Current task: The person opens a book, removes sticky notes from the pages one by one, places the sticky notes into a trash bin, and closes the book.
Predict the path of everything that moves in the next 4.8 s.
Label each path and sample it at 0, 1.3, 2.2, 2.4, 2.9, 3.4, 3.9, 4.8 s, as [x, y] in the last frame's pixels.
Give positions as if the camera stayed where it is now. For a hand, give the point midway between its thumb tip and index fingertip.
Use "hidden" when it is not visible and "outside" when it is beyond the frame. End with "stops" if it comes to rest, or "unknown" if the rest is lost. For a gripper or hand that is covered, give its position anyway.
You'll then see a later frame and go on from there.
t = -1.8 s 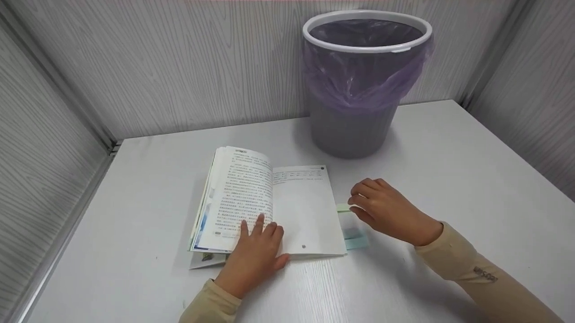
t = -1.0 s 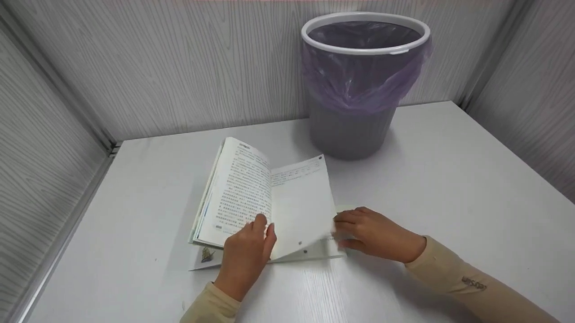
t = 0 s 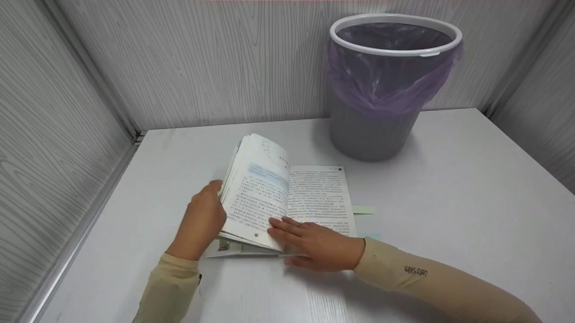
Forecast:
left hand: [219, 188] [258, 212] [259, 212] [258, 212] [255, 211] [239, 205] [239, 191] [260, 209]
right hand: [274, 242] [350, 193] [349, 191] [348, 184] [293, 223] [269, 255] [270, 254] [323, 211]

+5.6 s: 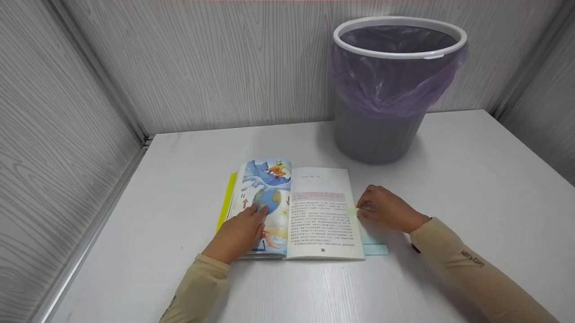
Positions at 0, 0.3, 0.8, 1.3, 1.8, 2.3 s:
pale green sticky strip: [354, 212] [354, 212] [354, 213] [351, 222] [371, 176] [417, 50]
right hand: [354, 207] [355, 207] [356, 212] [355, 218] [375, 172] [422, 55]

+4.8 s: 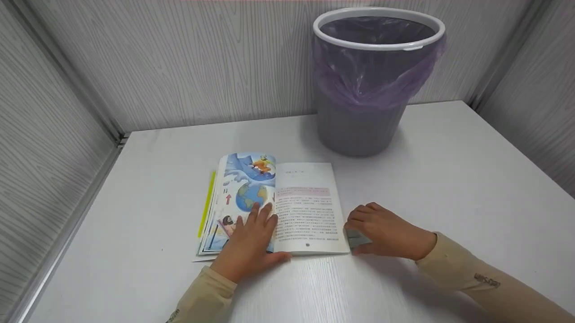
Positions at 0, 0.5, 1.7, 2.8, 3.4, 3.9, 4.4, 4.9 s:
right hand: [347, 237] [342, 240] [346, 237] [326, 236] [294, 227] [279, 229] [272, 237] [262, 236]

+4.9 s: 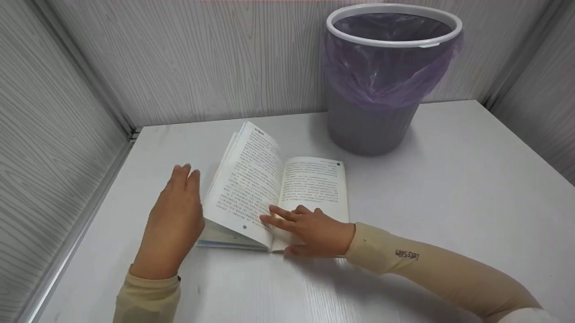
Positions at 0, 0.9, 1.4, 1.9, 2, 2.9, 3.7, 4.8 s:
light blue sticky strip: [355, 220] [355, 220] [355, 220] [355, 220] [355, 220] [345, 222] [334, 227] [407, 76]
left hand: [196, 186] [283, 214] [298, 223] [293, 226] [291, 224] [285, 226] stops
right hand: [269, 231] [293, 225] [305, 217] [355, 207] [357, 211] [353, 218] [356, 228] [419, 77]

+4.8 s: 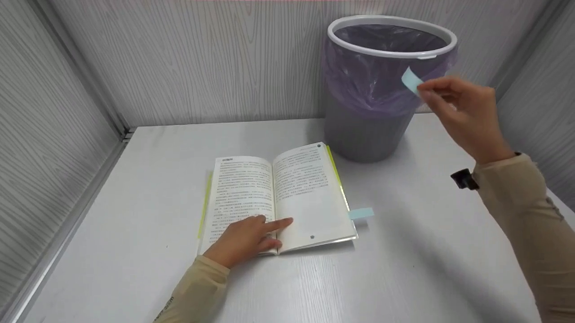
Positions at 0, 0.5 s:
light blue sticky strip: [413, 83] [422, 22]
right hand: [417, 87] [410, 30]

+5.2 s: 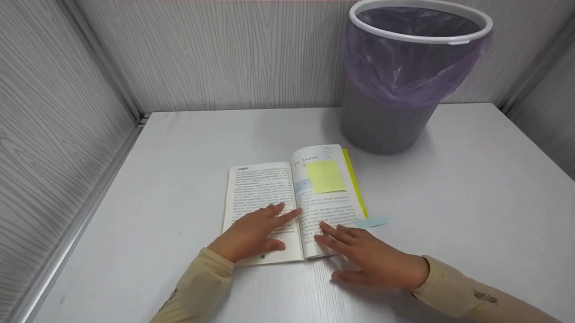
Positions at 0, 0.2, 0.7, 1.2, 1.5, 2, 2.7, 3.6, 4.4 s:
yellow square sticky note: [325, 177] [325, 177] [325, 177] [322, 173] [321, 174] [327, 181] [331, 171] [355, 141] [451, 6]
right hand: [321, 252] [322, 253] [336, 201] [337, 182] [335, 177] [335, 186] [339, 167] [364, 142] [474, 7]

